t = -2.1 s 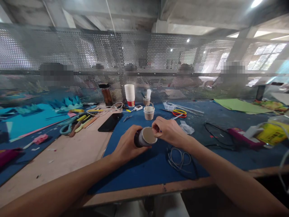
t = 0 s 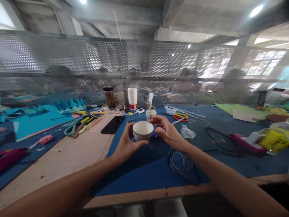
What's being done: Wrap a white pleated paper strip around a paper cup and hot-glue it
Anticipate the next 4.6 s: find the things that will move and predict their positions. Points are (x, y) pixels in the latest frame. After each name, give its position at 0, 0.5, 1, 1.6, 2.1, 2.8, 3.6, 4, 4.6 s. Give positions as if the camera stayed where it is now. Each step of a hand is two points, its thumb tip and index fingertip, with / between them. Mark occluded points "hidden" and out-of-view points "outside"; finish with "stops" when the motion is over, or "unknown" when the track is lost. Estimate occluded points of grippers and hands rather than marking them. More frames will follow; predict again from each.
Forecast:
grey patterned paper cup: (143, 132) (147, 134) (145, 144) (147, 148) (149, 153) (149, 150) stops
left hand: (149, 141)/(138, 126) (139, 137)/(140, 125) (132, 127)/(143, 129) (133, 138)/(144, 133) (137, 144)/(145, 141) (140, 144)/(145, 134) (141, 145)/(147, 140) stops
right hand: (154, 130)/(152, 118) (147, 139)/(146, 125) (147, 147)/(143, 134) (154, 141)/(146, 139) (153, 145)/(148, 146) (153, 147)/(148, 143) (152, 146)/(146, 141) stops

